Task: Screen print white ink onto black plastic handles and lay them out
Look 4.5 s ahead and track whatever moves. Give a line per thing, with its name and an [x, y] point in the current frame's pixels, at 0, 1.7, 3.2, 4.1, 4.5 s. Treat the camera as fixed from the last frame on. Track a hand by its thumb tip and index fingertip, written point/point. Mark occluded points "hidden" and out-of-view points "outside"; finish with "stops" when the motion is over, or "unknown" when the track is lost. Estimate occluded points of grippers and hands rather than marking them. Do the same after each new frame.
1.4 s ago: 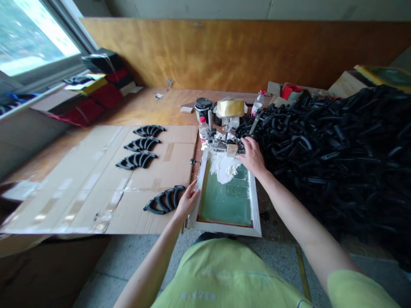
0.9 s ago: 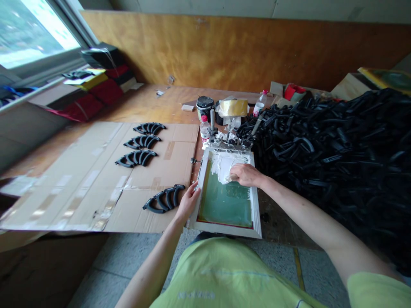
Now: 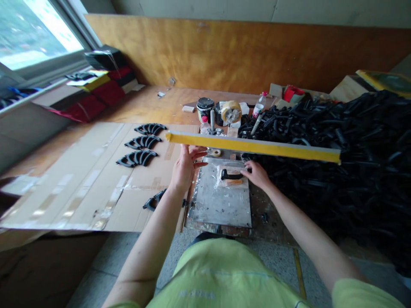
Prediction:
screen printing frame with yellow edge: [247, 147] [231, 187] [244, 159] [251, 141] [251, 141]
nested bunch of black handles: [154, 201] [154, 201] [154, 201] [133, 211] [118, 201]
black plastic handle: hidden hidden [232, 176] [137, 225] hidden
left hand: [187, 146]/[198, 144] [189, 166]/[199, 167] [188, 146]/[198, 148] [139, 222]/[155, 225] unknown
right hand: [246, 168]/[247, 164] [258, 158]/[255, 150] [258, 155]/[257, 153] [170, 203]/[170, 200] [160, 207]/[161, 201]

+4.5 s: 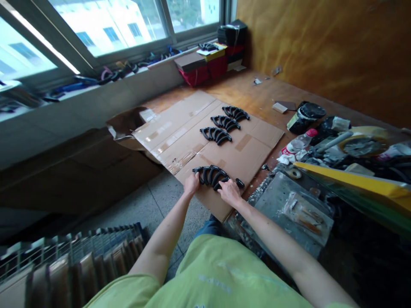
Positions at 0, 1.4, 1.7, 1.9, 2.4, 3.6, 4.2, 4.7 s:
screen printing frame with yellow edge: [363, 188] [363, 188] [363, 188] [363, 188] [363, 188] [304, 216] [278, 221] [280, 223]
small wooden squeegee: [351, 179] [351, 179] [351, 179] [351, 179] [351, 179] [351, 179] [324, 206] [319, 223]
nested bunch of black handles: [211, 176] [213, 169] [206, 151] [209, 147] [213, 153] stops
right hand: [219, 191]/[220, 186] [223, 185]/[221, 180] [227, 185]/[226, 179] [239, 192]/[238, 183] outside [361, 241]/[355, 233] [325, 211]/[318, 208] [320, 225]/[310, 221]

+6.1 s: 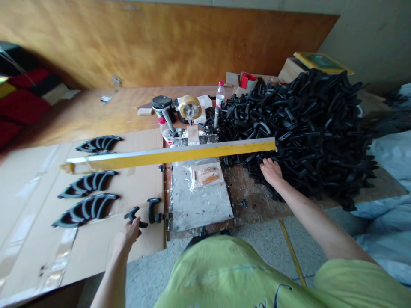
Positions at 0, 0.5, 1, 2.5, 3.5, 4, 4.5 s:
screen printing frame with yellow edge: [180, 154] [180, 154] [205, 180] [201, 185] [187, 154] [187, 154] [195, 189]
black plastic handle: hidden hidden hidden hidden [254, 161] [205, 173] hidden
left hand: [142, 216]/[143, 224] [145, 181]/[150, 183] [134, 176]/[157, 172] [140, 179]/[157, 176] unknown
right hand: [264, 167]/[261, 170] [217, 174]/[211, 172] [227, 157]/[224, 156] [214, 135]/[212, 128] [253, 168]/[250, 169] [209, 177]/[207, 174] unknown

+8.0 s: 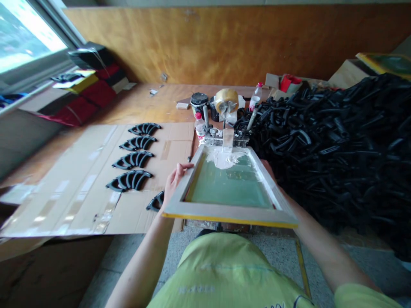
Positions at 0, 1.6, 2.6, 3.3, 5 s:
screen printing frame with yellow edge: [229, 183] [245, 145] [231, 148] [229, 182] [245, 144]
black plastic handle: hidden [228, 173] [150, 212] hidden hidden
black plastic handle: hidden hidden [275, 173] hidden [229, 173]
left hand: [182, 165]/[193, 167] [176, 142]/[188, 141] [160, 209]/[159, 219] [178, 166]/[191, 166] [178, 141]/[190, 142]

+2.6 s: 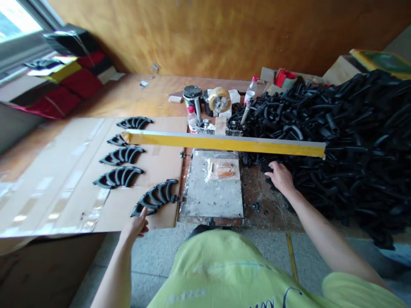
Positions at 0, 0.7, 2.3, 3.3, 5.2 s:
screen printing frame with yellow edge: [225, 144] [222, 178] [237, 139] [212, 135] [212, 135]
nested bunch of black handles: [155, 197] [155, 197] [155, 197] [135, 206] [104, 205]
black plastic handle: [267, 169] hidden [222, 168] [137, 220] hidden
left hand: [151, 205]/[150, 216] [167, 161]/[182, 161] [165, 135]/[180, 136] [135, 220]/[148, 226] unknown
right hand: [266, 172]/[265, 169] [249, 155]/[244, 148] [245, 154]/[243, 151] [157, 201]/[161, 199] [288, 196]/[288, 188]

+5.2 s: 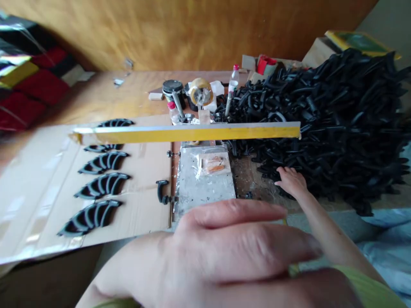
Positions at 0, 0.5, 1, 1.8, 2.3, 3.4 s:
screen printing frame with yellow edge: [193, 133] [193, 133] [193, 133] [208, 171] [207, 180] [206, 180]
small wooden squeegee: [204, 116] [204, 116] [204, 116] [204, 116] [203, 142] [199, 131]
black plastic handle: hidden [274, 167] [204, 164] hidden hidden hidden
right hand: [278, 182]/[278, 174] [271, 170]/[274, 165] [207, 168]/[201, 163] [240, 144]/[236, 144] [209, 146]/[209, 145] [208, 139]/[204, 128]

